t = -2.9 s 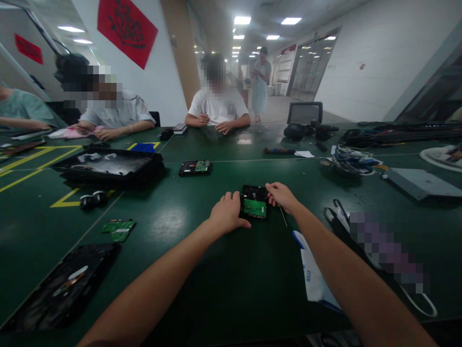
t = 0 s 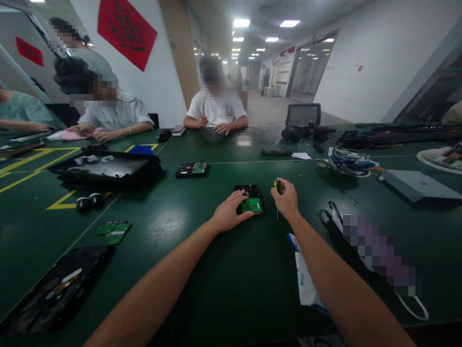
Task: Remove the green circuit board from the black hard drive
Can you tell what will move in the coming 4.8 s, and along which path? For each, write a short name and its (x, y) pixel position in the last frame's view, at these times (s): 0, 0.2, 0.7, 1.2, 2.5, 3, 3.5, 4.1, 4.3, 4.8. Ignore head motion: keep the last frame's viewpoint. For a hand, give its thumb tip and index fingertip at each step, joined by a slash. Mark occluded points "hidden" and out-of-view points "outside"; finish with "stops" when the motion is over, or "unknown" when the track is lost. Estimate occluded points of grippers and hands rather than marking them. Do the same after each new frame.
black hard drive with green circuit board: (249, 200) (249, 198) (249, 194) (249, 190) stops
yellow and black screwdriver: (278, 196) (278, 195) (283, 187) (285, 187) (279, 170) (261, 166) (257, 170) stops
left hand: (253, 213)/(250, 197) (253, 211)/(249, 195) (252, 208)/(250, 192) (252, 203)/(249, 189) (251, 203)/(249, 188) (252, 203)/(249, 188) (250, 201)/(246, 187) stops
right hand: (273, 187)/(278, 178) (273, 187)/(277, 180) (281, 173)/(280, 173) (285, 174)/(291, 173) (276, 163)/(287, 158) (258, 164)/(258, 161) (255, 167)/(254, 166) (253, 170)/(251, 169) stops

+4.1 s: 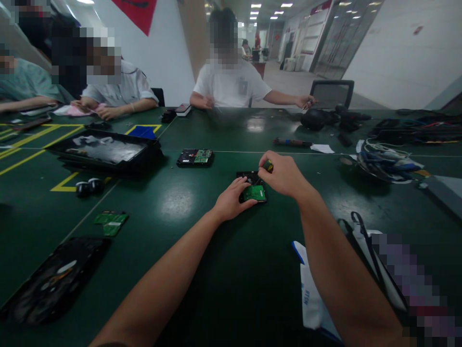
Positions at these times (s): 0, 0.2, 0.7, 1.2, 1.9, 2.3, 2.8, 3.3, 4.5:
right hand: (262, 169)/(260, 167) (262, 169)/(261, 168) (262, 169)/(261, 167) (260, 167)/(260, 164) (257, 169)/(256, 162) (253, 164)/(253, 161) (255, 161)/(257, 157) (255, 162)/(256, 157) (260, 156)/(267, 158)

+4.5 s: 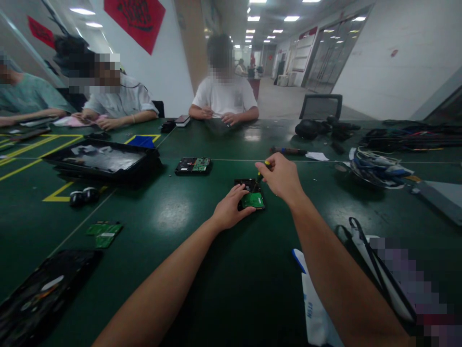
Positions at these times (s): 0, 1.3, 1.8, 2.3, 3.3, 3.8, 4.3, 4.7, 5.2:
yellow and black screwdriver: (261, 173) (255, 176) (254, 175) (253, 175) (254, 177) (251, 177) (249, 175) (247, 175) (250, 177)
left hand: (255, 209)/(251, 192) (254, 208)/(251, 191) (254, 209)/(251, 192) (254, 209)/(251, 191) (254, 208)/(251, 192) (247, 205)/(244, 189) (246, 204)/(241, 188) (246, 203)/(241, 188) (250, 207)/(245, 190)
right hand: (258, 163)/(265, 164) (252, 163)/(249, 167) (255, 163)/(248, 167) (254, 162)/(249, 165) (252, 164)/(250, 168) (250, 166)/(250, 168) (250, 163)/(247, 164) (249, 162)/(246, 164) (250, 165)/(249, 169)

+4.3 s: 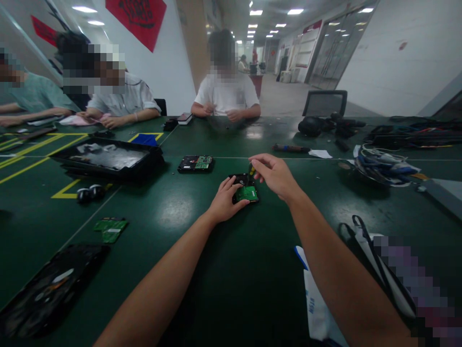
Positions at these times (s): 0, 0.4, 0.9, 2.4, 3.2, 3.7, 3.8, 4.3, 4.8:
right hand: (252, 161)/(249, 162) (251, 160)/(248, 162) (253, 163)/(251, 167) (253, 160)/(250, 162) (254, 162)/(255, 163) (253, 161)/(246, 160) (254, 162)/(250, 162) (253, 159)/(248, 160) (252, 160)/(257, 157)

